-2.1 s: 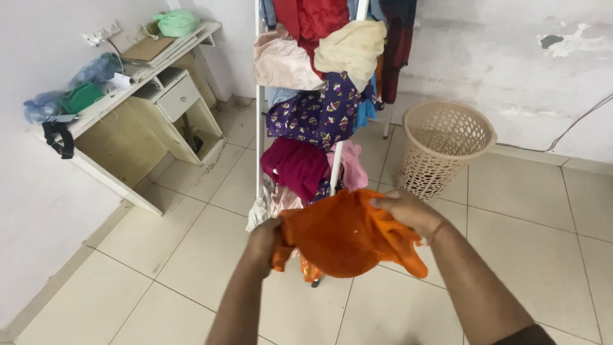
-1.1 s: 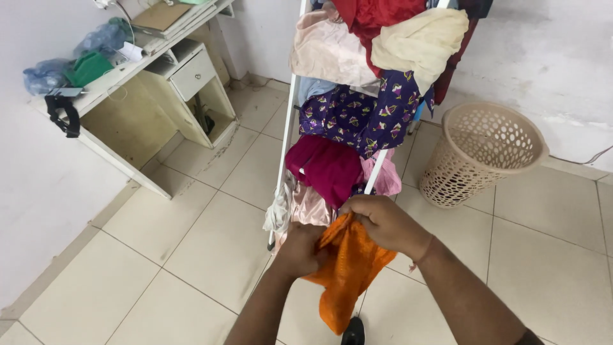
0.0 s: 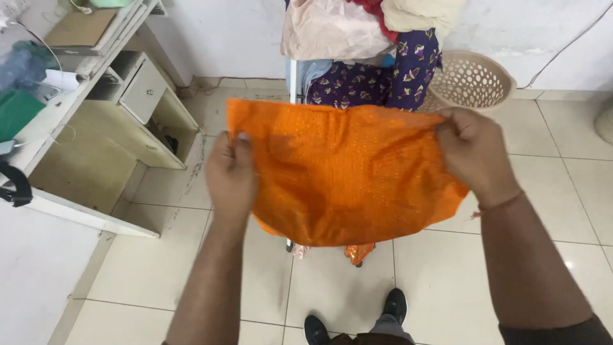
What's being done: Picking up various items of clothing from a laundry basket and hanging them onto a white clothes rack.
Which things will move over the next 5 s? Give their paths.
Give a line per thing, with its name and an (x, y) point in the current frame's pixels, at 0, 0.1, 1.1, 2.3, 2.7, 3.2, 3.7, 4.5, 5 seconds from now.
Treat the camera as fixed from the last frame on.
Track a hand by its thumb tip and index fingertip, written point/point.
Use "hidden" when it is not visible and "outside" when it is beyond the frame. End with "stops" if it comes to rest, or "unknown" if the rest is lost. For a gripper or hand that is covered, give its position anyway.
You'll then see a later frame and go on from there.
orange cloth: (345, 172) (344, 180) (346, 167) (362, 194) (353, 144) (321, 136) (312, 124) (318, 123) (315, 98)
left hand: (247, 137)/(252, 147) (271, 145)/(270, 159) (304, 146)/(308, 134) (288, 201)/(289, 195) (301, 161)/(304, 159) (301, 140)/(298, 135) (298, 116)/(299, 114) (314, 116)/(302, 105) (331, 106)/(321, 101)
right hand: (439, 128)/(428, 123) (415, 138)/(404, 131) (408, 143)/(395, 123) (415, 176)/(413, 161) (359, 139)/(365, 104) (306, 120)/(310, 90) (304, 83)/(304, 71) (312, 84)/(309, 78) (333, 90)/(331, 79)

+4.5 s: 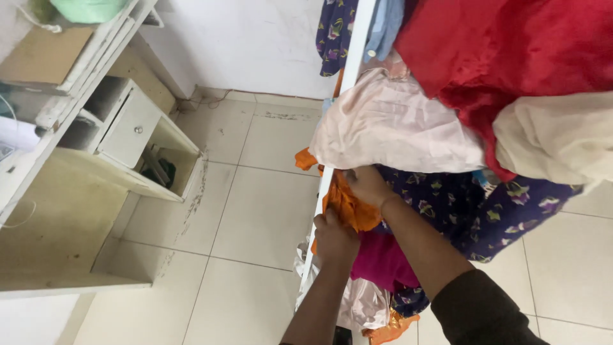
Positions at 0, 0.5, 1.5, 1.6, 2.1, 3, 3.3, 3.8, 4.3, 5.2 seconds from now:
purple floral cloth: hidden hidden hidden hidden hidden (461, 183) (461, 183) (461, 183) (461, 183) (432, 151)
left hand: (348, 228)/(331, 206) (384, 266)/(367, 248) outside outside outside outside outside/(601, 100) (542, 117)/(533, 120) (531, 120)/(513, 115) (460, 145)/(450, 148)
right hand: (345, 172)/(341, 161) (390, 243)/(385, 221) outside outside outside outside outside (537, 132)/(531, 120) (480, 149)/(474, 137) (457, 147)/(449, 137)

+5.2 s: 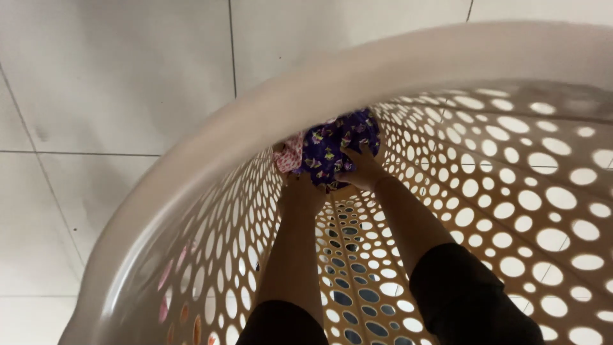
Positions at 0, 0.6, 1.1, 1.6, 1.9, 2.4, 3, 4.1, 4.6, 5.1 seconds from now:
purple floral cloth: (333, 149) (332, 174) (331, 184) (332, 253) (349, 295) hidden hidden hidden hidden hidden
left hand: (322, 185)/(307, 178) (322, 195)/(307, 190) (334, 222)/(305, 187) (299, 259)/(305, 254) outside unknown
right hand: (337, 179)/(343, 146) (334, 200)/(345, 170) (337, 217)/(335, 211) outside outside unknown

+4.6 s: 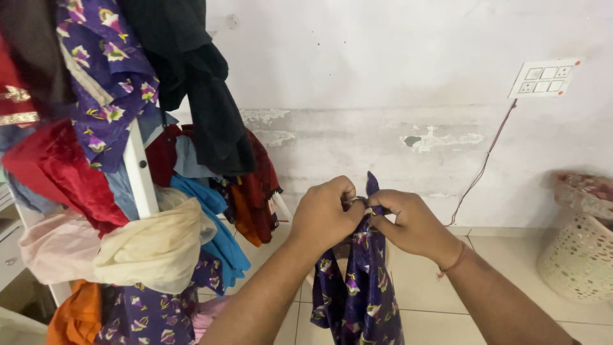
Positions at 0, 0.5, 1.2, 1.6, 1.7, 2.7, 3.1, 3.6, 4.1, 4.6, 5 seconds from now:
purple floral cloth: (362, 283) outside outside outside outside outside outside outside outside outside outside
left hand: (358, 204)/(347, 202) (295, 323)/(293, 275) outside/(207, 330) (156, 317)/(163, 302) (154, 313)/(157, 302) outside outside outside outside outside outside
right hand: (373, 221)/(365, 207) (322, 280)/(315, 268) outside outside outside outside outside outside outside outside outside

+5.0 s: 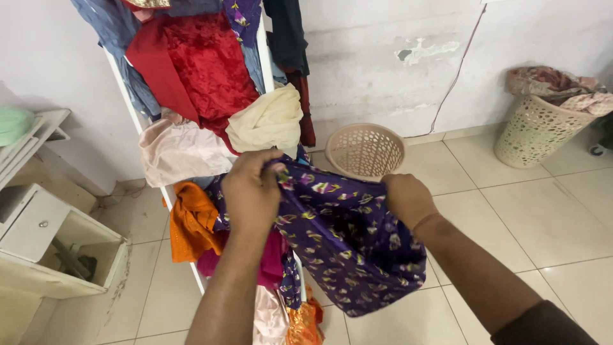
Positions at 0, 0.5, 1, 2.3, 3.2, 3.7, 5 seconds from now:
purple floral cloth: (350, 235) (310, 209) (326, 205) (362, 254) outside outside outside
left hand: (276, 166)/(275, 152) (211, 181)/(207, 178) (179, 182)/(180, 181) (346, 228)/(349, 174) outside/(266, 331) outside outside
right hand: (389, 194)/(387, 188) (452, 179)/(449, 177) (506, 177)/(484, 157) (386, 222)/(360, 212) (414, 292)/(396, 274) outside outside

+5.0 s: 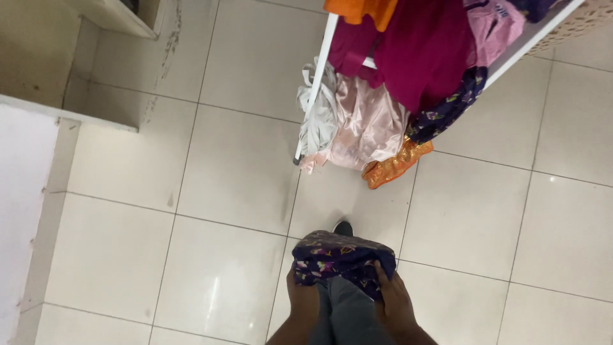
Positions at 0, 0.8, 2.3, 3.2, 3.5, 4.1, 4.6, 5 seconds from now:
purple floral cloth: (343, 259) (343, 192) (356, 90) (360, 101) (354, 106) (363, 85) (352, 78) (352, 78)
left hand: (313, 270)/(310, 260) (314, 213)/(317, 208) (374, 47)/(364, 51) (373, 31)/(370, 9) (371, 46)/(371, 23) (366, 111)/(362, 95) (501, 70)/(485, 60) outside
right hand: (383, 295)/(380, 260) (363, 223)/(365, 202) (376, 35)/(390, 4) (377, 41)/(379, 27) (377, 51)/(379, 38) (387, 117)/(400, 89) (523, 69)/(548, 40) outside

